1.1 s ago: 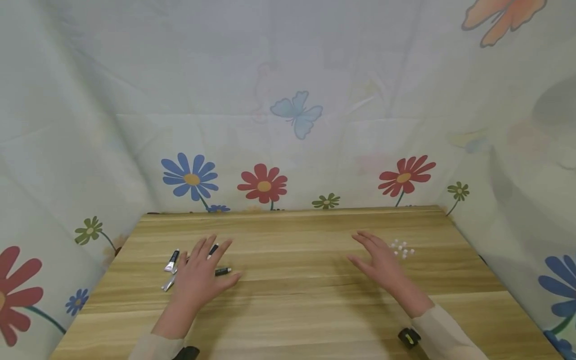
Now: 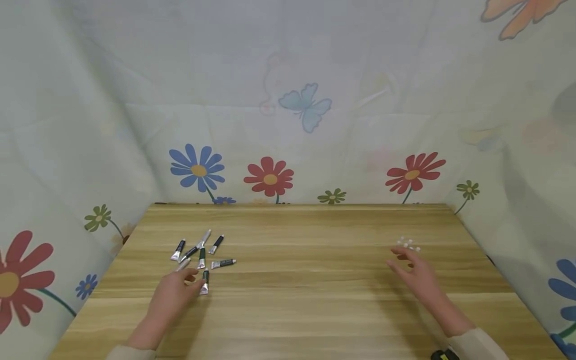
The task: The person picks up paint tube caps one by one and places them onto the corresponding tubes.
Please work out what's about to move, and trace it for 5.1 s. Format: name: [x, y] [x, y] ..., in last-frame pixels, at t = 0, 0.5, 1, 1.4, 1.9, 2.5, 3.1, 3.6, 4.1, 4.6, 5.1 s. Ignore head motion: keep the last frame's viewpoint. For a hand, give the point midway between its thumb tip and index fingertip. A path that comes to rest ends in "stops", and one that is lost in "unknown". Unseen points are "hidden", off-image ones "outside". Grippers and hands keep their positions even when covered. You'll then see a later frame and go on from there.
dark green paint tube: [205, 282] [205, 282] [205, 282] [206, 281] [207, 281] [205, 281] [201, 275] [203, 254] [224, 219] [247, 209] [266, 203]
small white tube cap: [410, 253] [410, 253] [410, 253] [410, 253] [410, 253] [410, 254] [411, 252] [421, 241] [410, 216] [386, 204] [358, 199]
left hand: [200, 273] [200, 279] [200, 280] [201, 282] [202, 284] [199, 283] [196, 279] [197, 255] [219, 223] [241, 213] [259, 206]
right hand: [381, 253] [403, 257] [413, 256] [417, 255] [408, 251] [404, 252] [404, 251] [413, 239] [402, 214] [376, 202] [350, 198]

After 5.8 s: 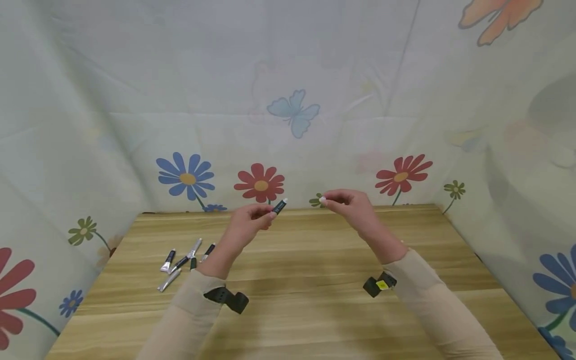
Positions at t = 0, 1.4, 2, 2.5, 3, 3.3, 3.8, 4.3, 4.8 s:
dark green paint tube: [278, 208] [293, 212] [296, 214] [296, 215] [296, 213] [295, 215] stops
small white tube cap: [322, 200] [304, 204] [304, 205] [305, 207] [303, 204] stops
left hand: [270, 212] [285, 216] [288, 217] [289, 217] [288, 217] [288, 218] [289, 220] stops
right hand: [316, 200] [298, 203] [298, 204] [298, 207] [297, 203] [296, 207] stops

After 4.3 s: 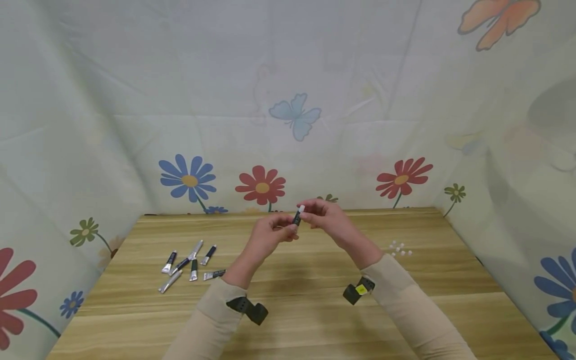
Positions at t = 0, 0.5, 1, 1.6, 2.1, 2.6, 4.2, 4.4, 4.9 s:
dark green paint tube: [297, 219] [297, 221] [300, 222] [301, 224] [299, 223] [308, 225] [330, 239] stops
small white tube cap: [301, 208] [301, 209] [302, 211] [303, 212] [299, 211] [307, 213] [328, 228] stops
left hand: [291, 223] [293, 224] [294, 226] [296, 227] [295, 226] [303, 227] [325, 242] stops
right hand: [294, 210] [293, 209] [294, 211] [295, 214] [310, 214] [350, 225] [403, 243] [407, 244] [408, 247]

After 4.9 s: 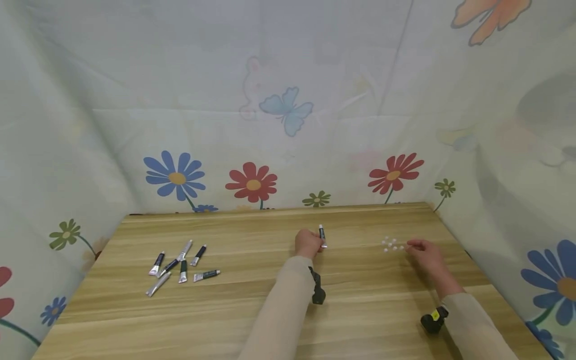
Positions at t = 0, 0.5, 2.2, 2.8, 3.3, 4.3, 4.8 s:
small white tube cap: [401, 247] [401, 247] [403, 245] [410, 234] [404, 232] [389, 227] [376, 227]
left hand: [317, 239] [318, 240] [306, 228] [274, 236] [234, 248] unknown
right hand: [400, 243] [398, 245] [396, 244] [403, 232] [397, 230] [381, 227] [368, 226]

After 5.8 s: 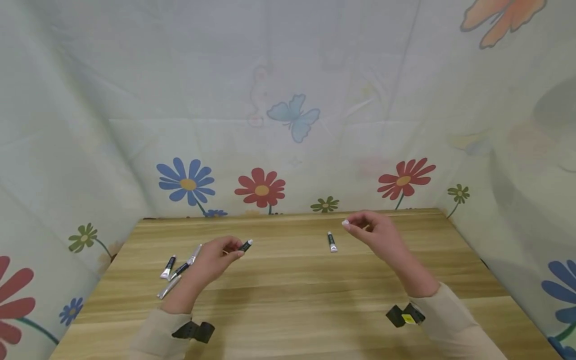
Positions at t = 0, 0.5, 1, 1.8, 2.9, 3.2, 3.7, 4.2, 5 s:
dark green paint tube: [244, 248] [271, 243] [286, 243] [292, 246] [294, 245] [294, 242] [297, 246] stops
small white tube cap: [346, 223] [322, 229] [306, 235] [299, 237] [299, 235] [297, 232] [301, 235] stops
left hand: [238, 250] [264, 247] [279, 247] [285, 249] [288, 248] [287, 245] [292, 248] stops
right hand: [338, 224] [316, 231] [301, 236] [294, 237] stops

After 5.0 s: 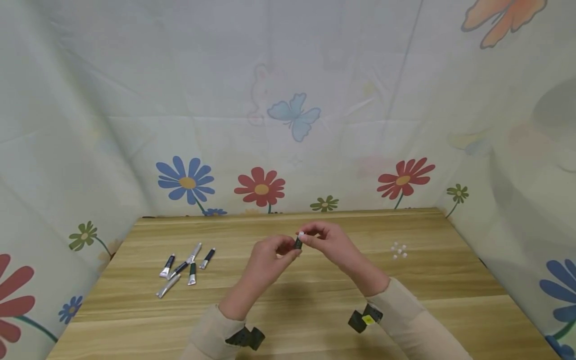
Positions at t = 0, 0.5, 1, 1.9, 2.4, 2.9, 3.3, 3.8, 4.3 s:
dark green paint tube: [298, 244] [301, 243] [297, 236] [305, 232] [308, 236] [308, 239] stops
small white tube cap: [301, 235] [302, 233] [298, 224] [305, 221] [307, 225] [307, 228] stops
left hand: [293, 248] [296, 248] [292, 240] [300, 235] [303, 238] [303, 241] stops
right hand: [293, 234] [301, 235] [331, 233] [383, 236] [391, 245] [393, 250] [392, 254] [391, 255] [388, 256]

